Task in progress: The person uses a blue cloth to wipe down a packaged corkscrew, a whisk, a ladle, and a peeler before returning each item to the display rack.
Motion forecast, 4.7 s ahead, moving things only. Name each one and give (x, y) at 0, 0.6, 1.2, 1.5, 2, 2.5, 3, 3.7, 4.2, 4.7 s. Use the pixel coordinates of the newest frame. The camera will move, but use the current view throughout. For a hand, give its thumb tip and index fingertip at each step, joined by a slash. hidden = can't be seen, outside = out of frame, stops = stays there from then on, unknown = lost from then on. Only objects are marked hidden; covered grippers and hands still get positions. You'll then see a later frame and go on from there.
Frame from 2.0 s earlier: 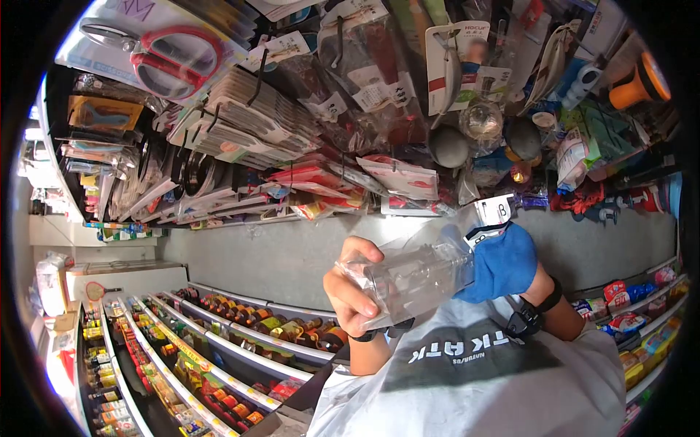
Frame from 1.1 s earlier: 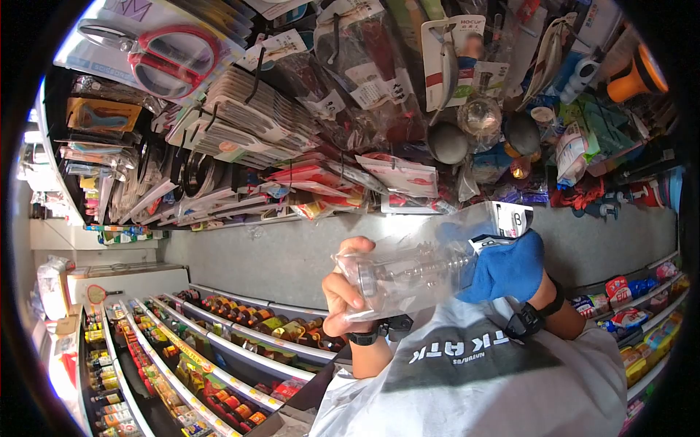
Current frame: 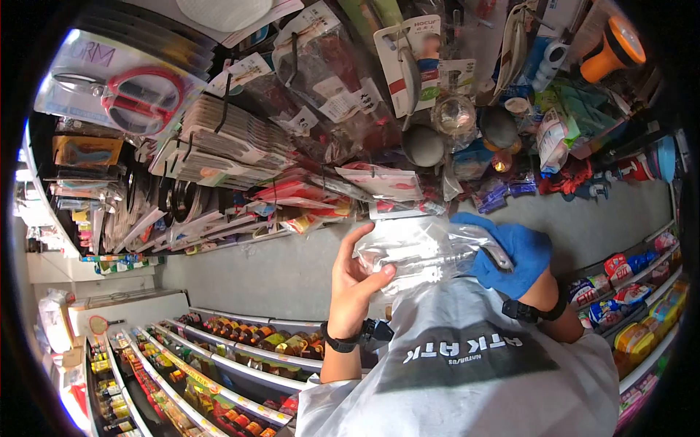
corkscrew in clear plastic package: (427, 253) (435, 246) (433, 256) (436, 262) (446, 264) (444, 265) (445, 252) (454, 250) (460, 258) (466, 263)
blue cloth: (514, 257) (518, 256) (519, 254) (521, 260) (521, 257) (518, 262) (520, 259) (531, 261) (532, 263) (536, 269)
left hand: (394, 268)/(370, 226) (397, 256)/(372, 215) (407, 272)/(383, 222) (419, 279)/(386, 218) (436, 288)/(399, 229) (433, 288)/(398, 232) (426, 277)/(391, 224) (422, 275)/(389, 225) (434, 288)/(410, 240) (429, 282)/(408, 235)
right hand: (477, 258)/(477, 225) (485, 252)/(498, 223) (492, 256)/(497, 217) (495, 267)/(500, 256) (496, 258)/(498, 240) (491, 268)/(493, 246) (494, 277)/(491, 257) (501, 254)/(505, 225) (505, 256)/(513, 238) (504, 275)/(506, 261)

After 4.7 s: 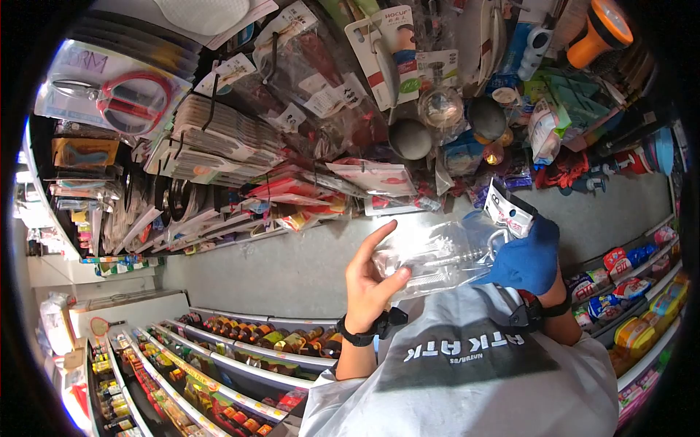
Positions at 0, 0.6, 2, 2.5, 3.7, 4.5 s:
corkscrew in clear plastic package: (451, 253) (468, 259) (454, 288) (461, 282) (452, 262) (463, 248)
blue cloth: (526, 260) (556, 270) (542, 299) (544, 300) (532, 256) (541, 250)
left hand: (411, 272)/(390, 225) (416, 260)/(406, 215) (375, 304)/(376, 242) (382, 286)/(388, 237) (421, 292)/(405, 234) (410, 278)/(388, 222)
right hand: (493, 266)/(495, 252) (497, 271)/(517, 231) (491, 282)/(496, 256) (502, 285)/(526, 234) (509, 242)/(507, 225) (510, 236)/(517, 206)

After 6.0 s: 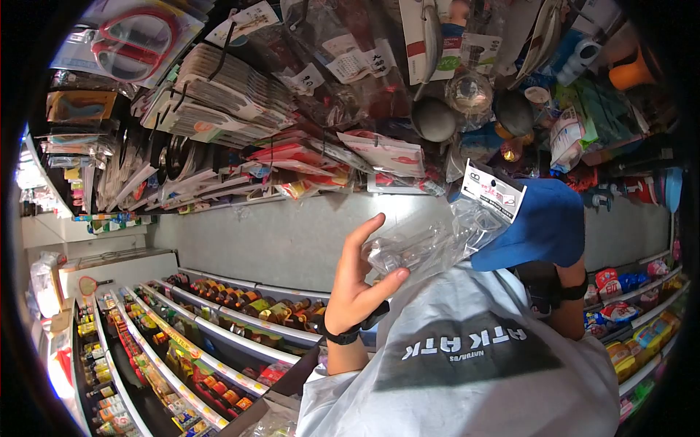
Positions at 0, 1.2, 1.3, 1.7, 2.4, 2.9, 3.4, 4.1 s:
corkscrew in clear plastic package: (448, 236) (457, 230) (458, 234) (465, 238) (468, 237) (455, 261) (448, 244) (439, 241)
blue cloth: (538, 227) (515, 235) (514, 237) (502, 239) (503, 232) (491, 238) (500, 230) (495, 231)
left hand: (406, 274)/(374, 216) (422, 264)/(418, 236) (425, 267)/(419, 238) (466, 266)/(458, 229) (466, 262)/(461, 240) (442, 290)/(451, 251) (421, 262)/(403, 215) (406, 249)/(390, 220)
right hand: (529, 228)/(535, 199) (515, 236)/(516, 199) (515, 237)/(510, 205) (502, 240)/(502, 209) (497, 251)/(501, 218) (501, 250)/(495, 239) (505, 237)/(505, 224) (499, 236)/(498, 229)

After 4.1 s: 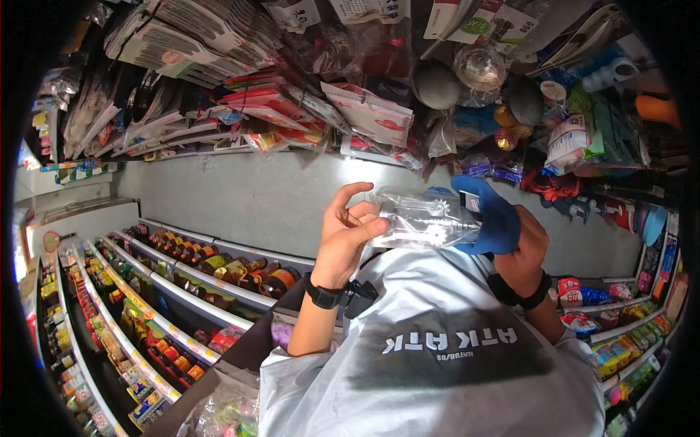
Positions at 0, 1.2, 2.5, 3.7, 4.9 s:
corkscrew in clear plastic package: (427, 220) (436, 238) (427, 233) (432, 208) (474, 193)
blue cloth: (492, 221) (512, 234) (501, 233) (494, 221) (505, 217)
left hand: (386, 223)/(370, 186) (403, 252)/(373, 185) (381, 208)/(382, 187) (394, 212)/(404, 185) (433, 216)/(436, 211)
right hand: (496, 227)/(497, 219) (507, 243)/(515, 226) (497, 253)/(501, 246) (506, 229)/(497, 226) (527, 220)/(529, 200)

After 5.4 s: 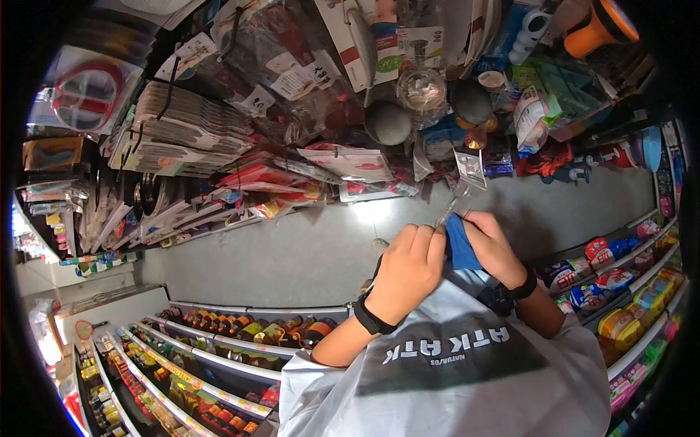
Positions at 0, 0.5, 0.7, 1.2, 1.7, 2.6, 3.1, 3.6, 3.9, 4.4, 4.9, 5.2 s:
corkscrew in clear plastic package: (459, 200) (450, 219) (452, 217) (484, 209) (532, 195) (546, 197) (543, 193) (545, 180) (527, 172) (527, 175) (507, 159) (515, 149)
blue cloth: (460, 245) (459, 259) (461, 257) (493, 252) (531, 240) (558, 232) (558, 232) (561, 220) (539, 231) (574, 191) (526, 184) (539, 154)
left hand: (434, 249)/(438, 233) (409, 227)/(407, 227) (411, 230)/(409, 228) (471, 249)/(478, 215) (514, 245)/(526, 212) (540, 213)/(536, 200) (537, 219)/(534, 203) (546, 197)/(525, 166) (553, 192)/(526, 159) (523, 167)/(530, 151) (494, 160)/(516, 153) (506, 162)/(518, 153)
right hand: (457, 222)/(452, 233) (455, 242)/(450, 253) (458, 238)/(456, 250) (491, 232)/(482, 241) (533, 223)/(522, 227) (556, 215)/(550, 215) (555, 216)/(553, 220) (560, 205)/(556, 206) (536, 212)/(536, 209) (581, 170)/(574, 164) (532, 213)/(522, 195) (546, 191)/(536, 167)

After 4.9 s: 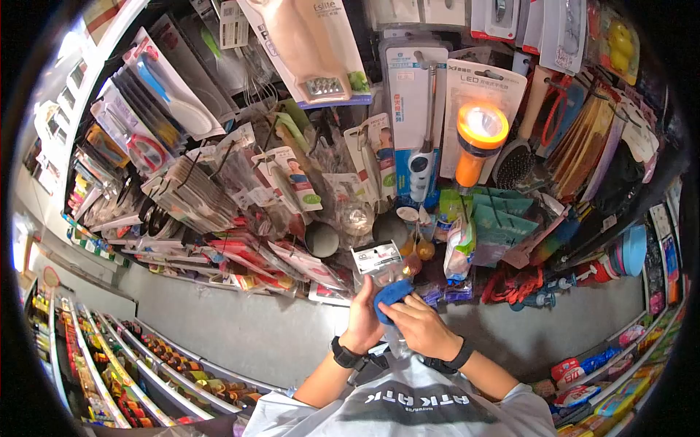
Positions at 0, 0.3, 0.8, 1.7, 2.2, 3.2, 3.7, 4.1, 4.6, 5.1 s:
corkscrew in clear plastic package: (382, 277) (397, 271) (400, 255) (450, 274) (344, 194) (260, 61) (314, 99) (334, 114) (346, 121) (345, 123)
blue cloth: (392, 298) (406, 275) (446, 333) (456, 334) (357, 296) (241, 272) (284, 297) (294, 299) (316, 297) (321, 299)
metal whisk with tag: (256, 79) (256, 79) (256, 79) (256, 79) (256, 79) (256, 79) (253, 66) (240, 71) (228, 82) (199, 108)
left hand: (366, 276)/(395, 274) (381, 279)/(403, 275) (363, 249)/(394, 256) (420, 273)/(423, 267) (260, 274)/(282, 284) (253, 135)/(255, 107) (243, 127)/(244, 108) (229, 148)/(223, 119) (221, 179)/(210, 146) (202, 208)/(184, 182)
right hand: (398, 322)/(382, 306) (412, 306)/(396, 285) (450, 314)/(441, 302) (473, 310)/(472, 306) (380, 247)/(387, 250) (271, 187)/(279, 191) (333, 224)/(333, 237) (360, 230)/(354, 239) (376, 229)/(372, 240) (380, 225)/(377, 244)

